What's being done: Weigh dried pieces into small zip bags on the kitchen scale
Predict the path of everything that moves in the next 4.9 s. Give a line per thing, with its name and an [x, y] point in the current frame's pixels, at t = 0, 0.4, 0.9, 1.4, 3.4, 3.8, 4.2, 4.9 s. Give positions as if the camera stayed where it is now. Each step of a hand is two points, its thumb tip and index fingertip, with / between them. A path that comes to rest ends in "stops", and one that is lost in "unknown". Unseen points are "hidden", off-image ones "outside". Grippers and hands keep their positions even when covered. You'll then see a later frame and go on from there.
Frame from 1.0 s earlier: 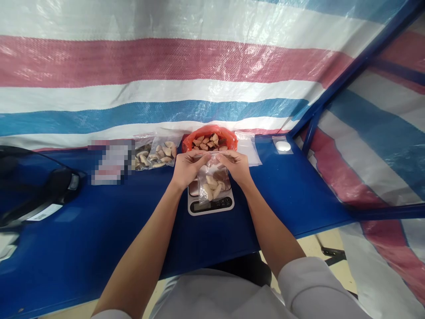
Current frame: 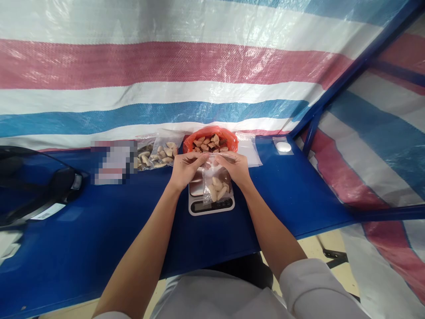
filled zip bag of pale dried pieces: [216, 182] [216, 180] [213, 180] [212, 179] [142, 145] [148, 151] [148, 149] [145, 152]
left hand: [210, 156]/[208, 162] [208, 154]/[207, 159] [212, 156]/[210, 158] [210, 155]/[208, 159] [141, 153]/[145, 145] [144, 154]/[149, 149] [147, 155]/[152, 147] [165, 161]/[167, 152]
right hand: [215, 157]/[214, 158] [219, 154]/[218, 155] [218, 154]/[217, 156] [220, 154]/[219, 156] [145, 141]/[142, 138] [156, 160]/[153, 152] [159, 158]/[154, 151] [181, 164]/[175, 157]

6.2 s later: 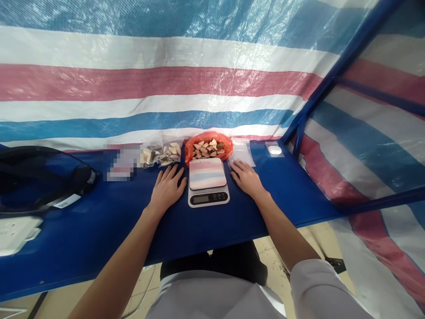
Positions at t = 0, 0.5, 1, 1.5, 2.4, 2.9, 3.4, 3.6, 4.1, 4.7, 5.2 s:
small clear zip bag: [241, 152] [241, 152] [239, 154] [239, 155] [209, 166] [206, 166] [198, 154] [196, 153] [198, 141] [192, 151] [192, 163]
left hand: [184, 179]/[185, 168] [184, 176]/[183, 166] [184, 176]/[183, 166] [184, 176]/[183, 167] [201, 152]/[205, 149] [199, 155]/[198, 155] [191, 143]/[191, 145] [194, 142]/[194, 144] [190, 139]/[192, 140] [192, 147]/[192, 153] [190, 150]/[187, 155]
right hand: [232, 172]/[229, 166] [235, 161]/[233, 155] [234, 162]/[232, 159] [239, 158]/[237, 157] [220, 162]/[218, 160] [220, 154]/[217, 155] [212, 142]/[207, 146] [198, 142]/[197, 141] [208, 136]/[207, 137] [204, 135]/[202, 134] [202, 146]/[200, 150]

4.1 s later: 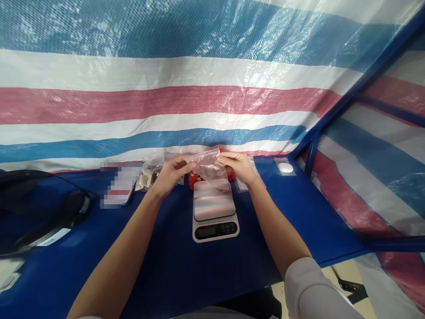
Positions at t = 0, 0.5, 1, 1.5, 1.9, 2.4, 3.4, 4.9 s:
small clear zip bag: [207, 167] [200, 179] [199, 190] [195, 193] [197, 191] [205, 189] [207, 187] [198, 185]
left hand: [198, 164]/[198, 162] [200, 173]/[198, 177] [196, 173]/[192, 178] [201, 166]/[199, 180] [205, 170]/[201, 180] [204, 173]/[198, 179] [215, 182]/[208, 162] [210, 176]/[204, 166]
right hand: [217, 159]/[215, 158] [213, 159]/[210, 155] [210, 168]/[208, 172] unknown

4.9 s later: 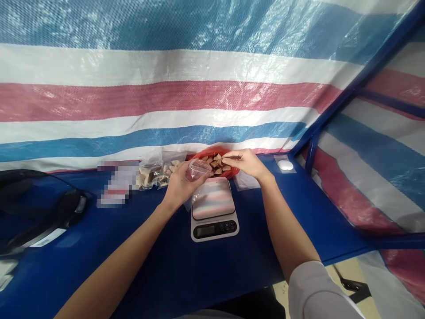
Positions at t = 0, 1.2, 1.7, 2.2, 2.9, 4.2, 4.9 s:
small clear zip bag: [197, 183] [190, 179] [189, 179] [189, 179] [195, 185] [185, 176] [187, 178]
left hand: [209, 174]/[202, 164] [199, 169]/[192, 162] [200, 168]/[193, 161] [199, 168]/[192, 162] [207, 178]/[204, 164] [191, 166]/[187, 162] [195, 168]/[189, 161]
right hand: [222, 161]/[219, 159] [198, 175]/[196, 169] unknown

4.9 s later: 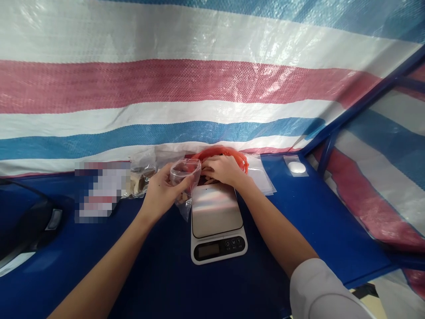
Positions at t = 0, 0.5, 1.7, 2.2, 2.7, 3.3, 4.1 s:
dried brown pieces: hidden hidden hidden hidden hidden [211, 163] [210, 173]
left hand: [195, 175]/[188, 165] [197, 177]/[192, 168] [199, 178]/[194, 166] [199, 178]/[194, 168] [201, 179]/[197, 169] [205, 184]/[201, 170] [207, 185]/[202, 174]
right hand: [202, 170]/[200, 170] [207, 166]/[203, 166] [212, 164]/[205, 164] [207, 174]/[207, 170] unknown

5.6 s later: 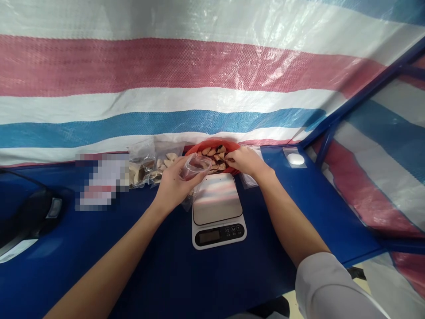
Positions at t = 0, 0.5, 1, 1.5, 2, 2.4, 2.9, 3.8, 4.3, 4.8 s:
small clear zip bag: [195, 177] [197, 177] [196, 182] [196, 181] [210, 182] [218, 187] [217, 187] [217, 187] [217, 187] [220, 193]
dried brown pieces: [226, 159] [227, 154] [213, 169] hidden hidden hidden hidden hidden hidden hidden
left hand: [208, 172]/[203, 159] [208, 174]/[203, 158] [212, 181]/[208, 161] [213, 179]/[209, 160] [219, 189]/[214, 161] [211, 202]/[208, 179] [188, 200]/[188, 183] [184, 205]/[184, 186] [185, 204]/[183, 186] [193, 198]/[195, 183]
right hand: [228, 159]/[227, 163] [225, 157]/[219, 157] [202, 174]/[198, 178] [203, 174]/[196, 171] [221, 180]/[218, 178] [245, 186]/[241, 181] [259, 183]/[254, 178] unknown

